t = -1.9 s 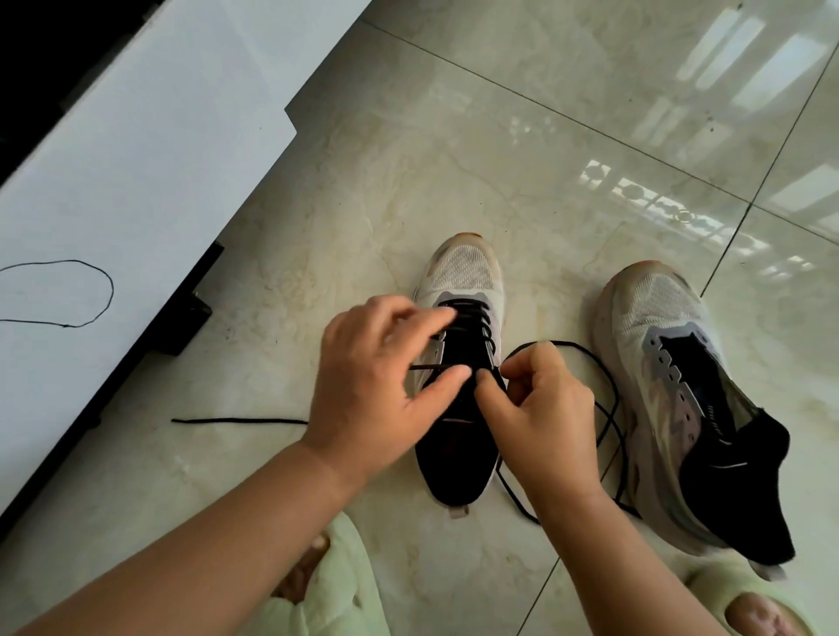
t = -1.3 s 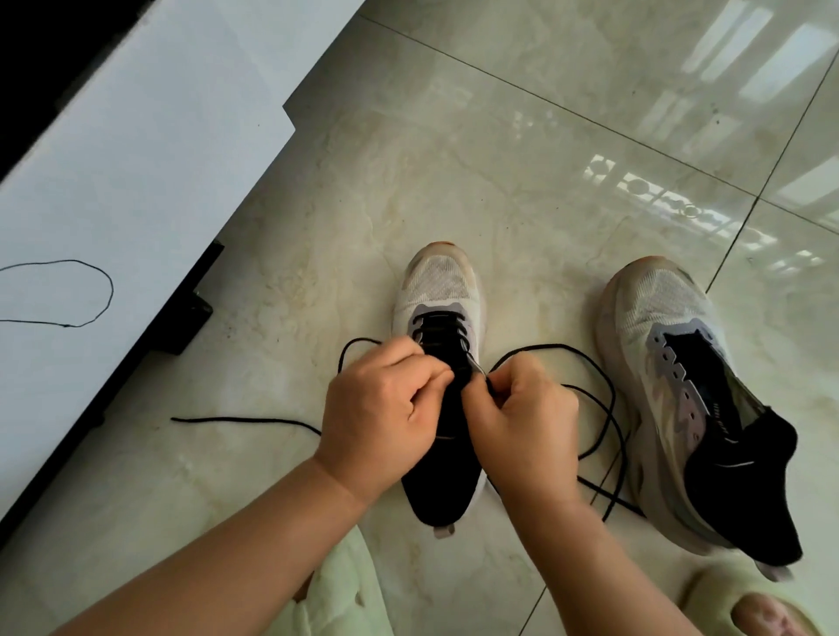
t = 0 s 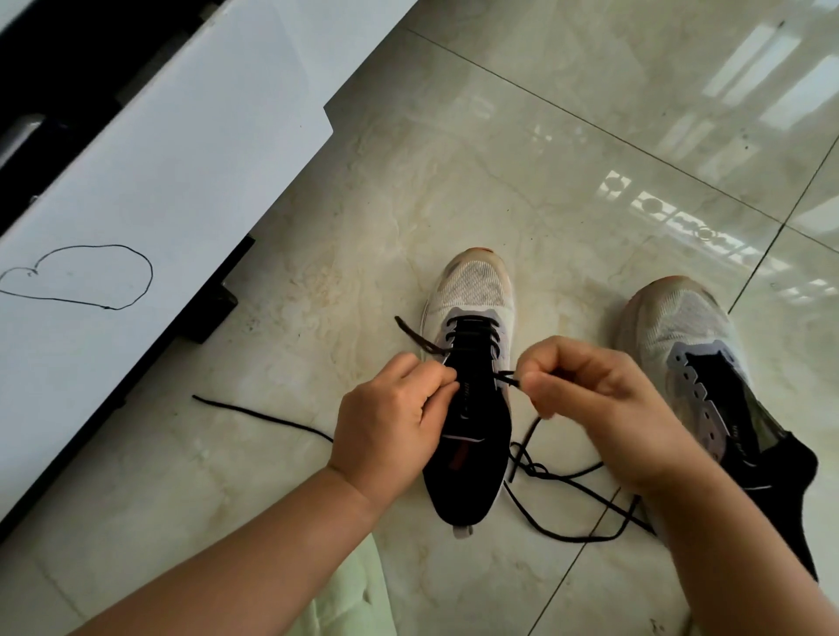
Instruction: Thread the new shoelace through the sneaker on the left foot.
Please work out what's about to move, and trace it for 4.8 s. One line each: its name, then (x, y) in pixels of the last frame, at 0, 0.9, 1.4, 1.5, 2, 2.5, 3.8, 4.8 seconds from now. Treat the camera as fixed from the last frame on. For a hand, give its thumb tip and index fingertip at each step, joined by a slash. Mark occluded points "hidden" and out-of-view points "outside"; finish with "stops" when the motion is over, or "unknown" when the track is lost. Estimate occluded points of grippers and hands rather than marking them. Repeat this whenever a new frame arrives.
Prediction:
white and black sneaker: (468, 387) (471, 387) (471, 386) (472, 385) (488, 398) stops
black shoelace: (478, 361) (482, 362) (476, 356) (476, 355) (505, 369) (497, 370) (474, 359) (490, 359)
left hand: (456, 375)/(452, 380) (454, 378)/(452, 379) (459, 376)/(459, 377) (458, 375)/(458, 376) (462, 379)/(460, 386) (485, 380)/(483, 380) (432, 356)/(444, 341) (468, 354)/(476, 362)
right hand: (512, 381)/(518, 391) (537, 374)/(555, 395) (477, 354)/(478, 354) (482, 354)/(481, 358) (541, 383)/(547, 384) (492, 397)/(534, 364) (508, 372)/(509, 350) (525, 358)/(526, 363)

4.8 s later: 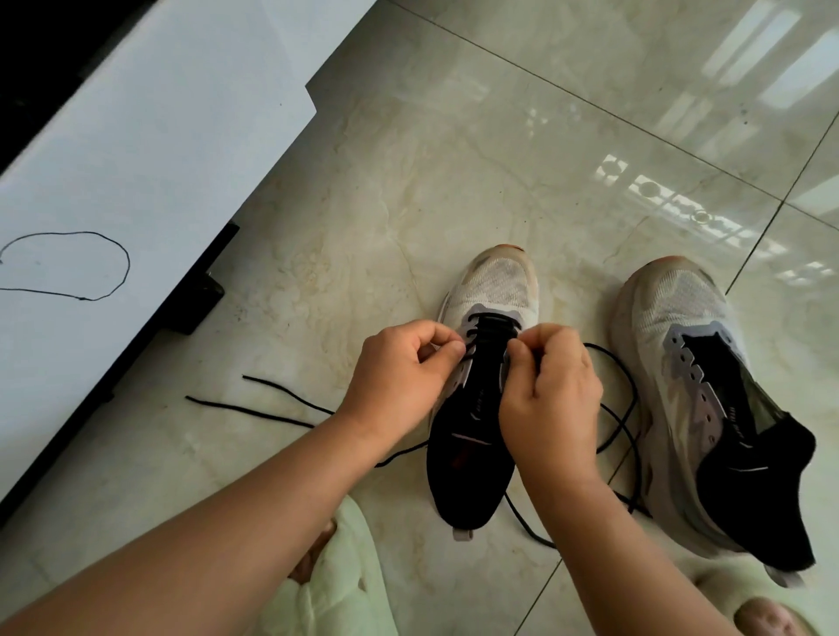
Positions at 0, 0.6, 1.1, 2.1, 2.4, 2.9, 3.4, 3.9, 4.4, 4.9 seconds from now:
white and black sneaker: (482, 387) (483, 376) (467, 363) (477, 360) (471, 365) (469, 365) (469, 365) (469, 365) (460, 364) (469, 361)
black shoelace: (482, 345) (482, 349) (470, 341) (477, 334) (475, 319) (450, 337) (468, 296) (461, 310) (473, 290) (471, 305)
left hand: (460, 340)/(468, 348) (431, 336)/(434, 345) (412, 333)/(411, 345) (492, 399)/(486, 386) (447, 328)/(456, 316) (428, 318)/(424, 317) (352, 304)/(357, 304) (398, 316)/(405, 312) (418, 329)/(422, 323) (426, 334)/(440, 334)
right hand: (518, 343)/(519, 348) (498, 388)/(533, 357) (495, 369)/(510, 362) (493, 373)/(489, 343) (488, 356)/(493, 320) (458, 344)/(442, 283) (552, 300)/(550, 284) (515, 302)/(502, 287) (462, 353)/(469, 365) (448, 356)/(448, 356)

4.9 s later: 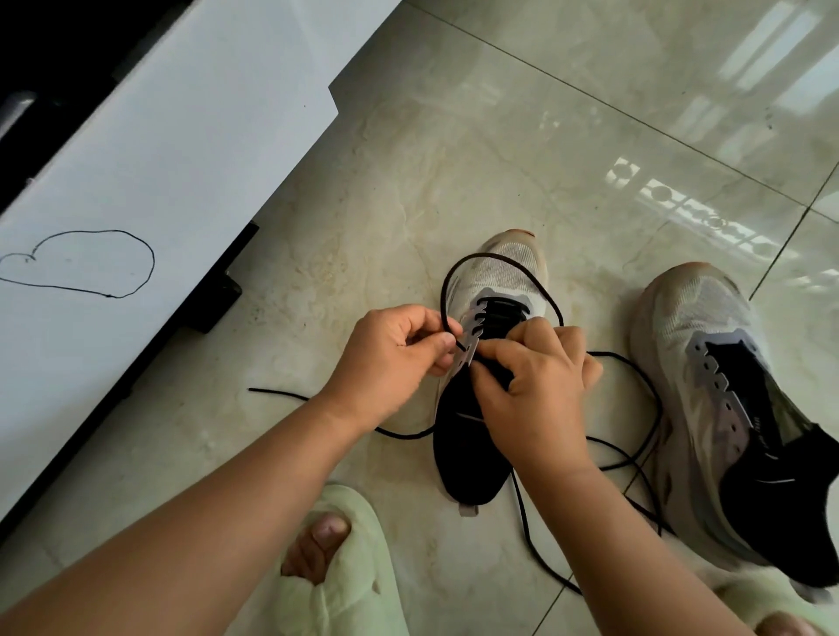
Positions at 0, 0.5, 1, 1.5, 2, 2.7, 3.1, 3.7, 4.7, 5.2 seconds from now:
black shoelace: (492, 308) (492, 308) (493, 305) (497, 309) (498, 312) (510, 325) (505, 334) (503, 330) (505, 327) (498, 338)
left hand: (445, 336)/(460, 337) (450, 332)/(466, 334) (456, 330)/(473, 329) (466, 339)/(476, 332) (460, 354)/(454, 322) (497, 359)/(475, 356) (509, 374)/(506, 362) (511, 370)/(509, 361) (505, 363)/(503, 364) (396, 331)/(398, 339)
right hand: (467, 359)/(467, 359) (468, 353)/(465, 352) (476, 356)/(470, 354) (474, 350)/(468, 354) (520, 375)/(533, 389) (576, 363)/(582, 350) (540, 377)/(537, 387) (543, 382)/(542, 394) (508, 398)/(549, 381) (534, 383)/(566, 422)

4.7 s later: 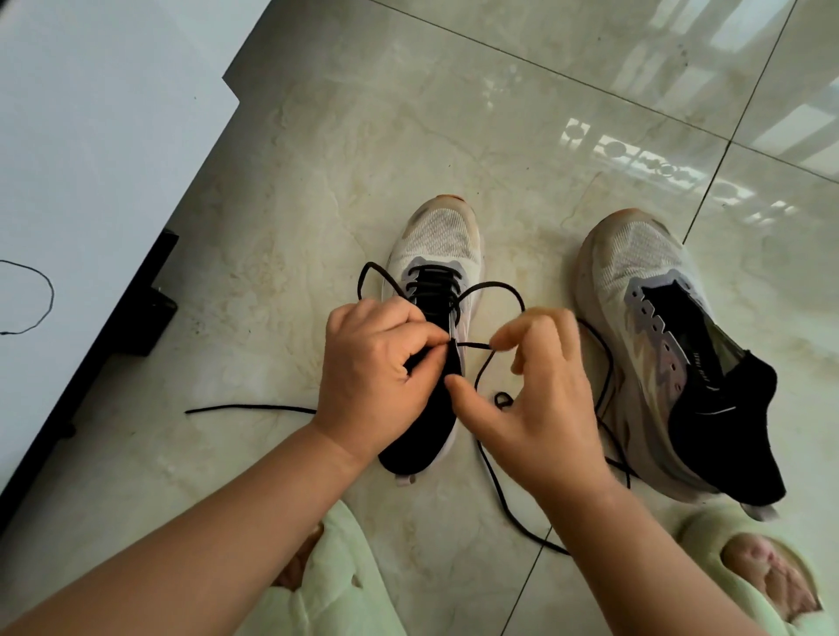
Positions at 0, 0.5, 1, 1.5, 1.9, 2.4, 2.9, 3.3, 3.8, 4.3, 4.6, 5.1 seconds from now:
black shoelace: (439, 302) (434, 314) (421, 307) (427, 304) (430, 309) (431, 314) (432, 312) (431, 309) (433, 305) (433, 317) (433, 324) (426, 325)
left hand: (444, 338)/(444, 340) (328, 322)/(331, 330) (403, 332)/(384, 288) (422, 345)/(386, 321) (407, 335)/(388, 333) (397, 333)/(380, 334) (388, 332)/(373, 332) (395, 339)/(378, 332) (442, 355)/(421, 345) (392, 320)/(393, 325) (274, 338)/(277, 341) (289, 325)/(286, 357)
right hand: (449, 373)/(488, 349) (478, 353)/(510, 387) (435, 326)/(467, 323) (465, 316)/(467, 331) (455, 328)/(455, 321) (462, 333)/(471, 344) (493, 326)/(501, 335) (456, 331)/(454, 296) (462, 309)/(471, 312) (451, 353)/(478, 376) (466, 351)/(487, 384) (459, 359)/(487, 359)

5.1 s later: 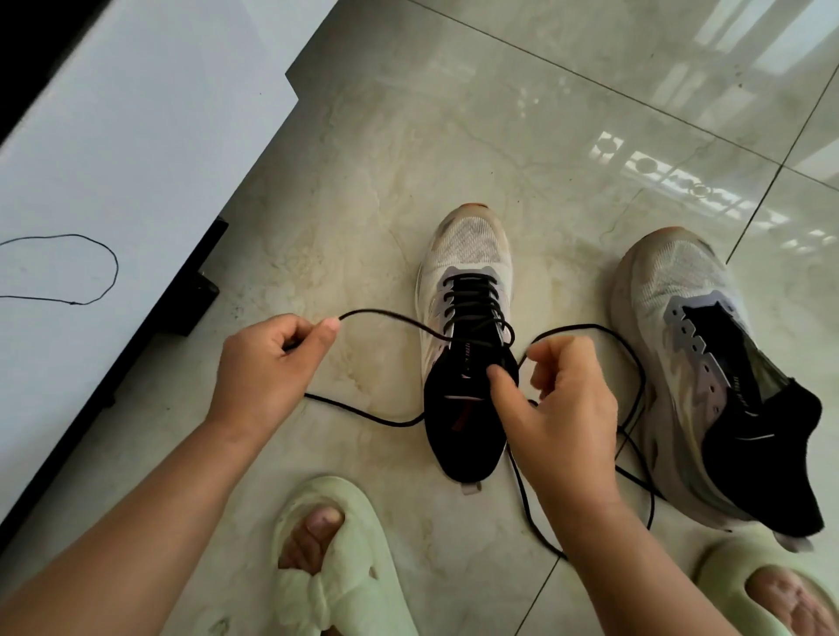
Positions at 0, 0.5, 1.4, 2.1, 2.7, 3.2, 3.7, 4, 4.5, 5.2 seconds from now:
black shoelace: (461, 328) (457, 305) (460, 319) (458, 300) (461, 307) (463, 302) (461, 301) (462, 301) (461, 301) (463, 310)
left hand: (331, 317)/(325, 347) (404, 315)/(418, 312) (423, 468)/(373, 468) (416, 370)/(420, 364) (312, 347)/(318, 338) (376, 323)/(374, 333) (419, 335)/(431, 331) (426, 331)/(436, 328) (442, 374)/(446, 337) (428, 346)/(414, 281)
right hand: (495, 363)/(524, 365) (446, 373)/(443, 369) (447, 379)/(439, 365) (428, 351)/(414, 307) (530, 297)/(524, 301) (489, 325)/(480, 288) (439, 355)/(440, 352) (443, 355)/(440, 348) (451, 351)/(444, 358) (527, 349)/(557, 353)

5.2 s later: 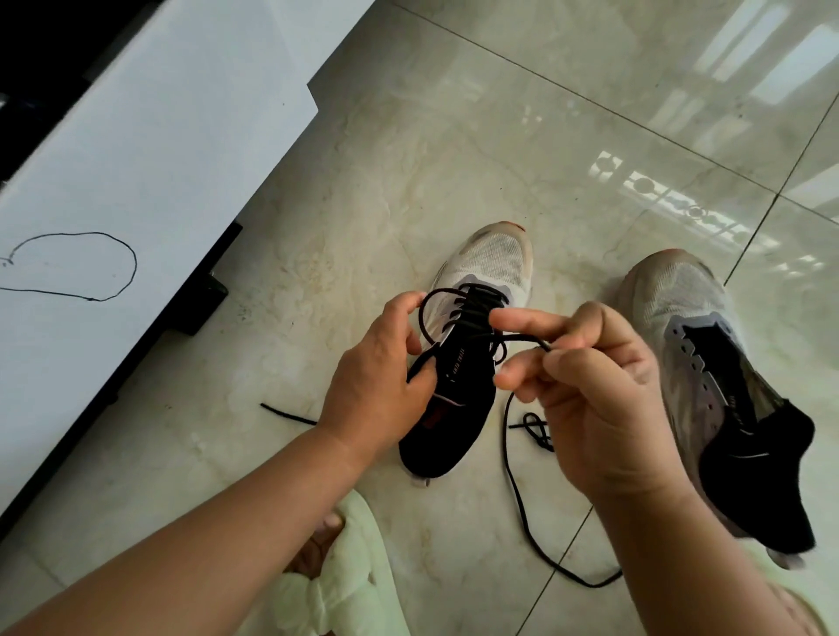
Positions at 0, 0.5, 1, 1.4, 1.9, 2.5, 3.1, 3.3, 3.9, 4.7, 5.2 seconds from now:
black shoelace: (477, 321) (483, 331) (486, 324) (489, 328) (487, 326) (486, 323) (470, 340) (472, 330) (471, 326) stops
left hand: (436, 354)/(425, 291) (441, 354)/(421, 286) (480, 374)/(470, 362) (485, 371)/(482, 366) (485, 373)/(483, 375) (482, 374)/(476, 377) (398, 366)/(393, 371) (429, 384)/(417, 348) (434, 382)/(427, 386) (437, 393)/(404, 433) (476, 380)/(447, 409)
right hand: (538, 361)/(568, 366) (586, 353)/(586, 349) (536, 374)/(527, 370) (515, 384)/(503, 379) (500, 376)/(493, 385) (487, 402)/(507, 387) (498, 388)/(504, 420) (488, 381)/(500, 395) (487, 376)/(500, 359) (508, 381)/(484, 353) (494, 379)/(481, 373)

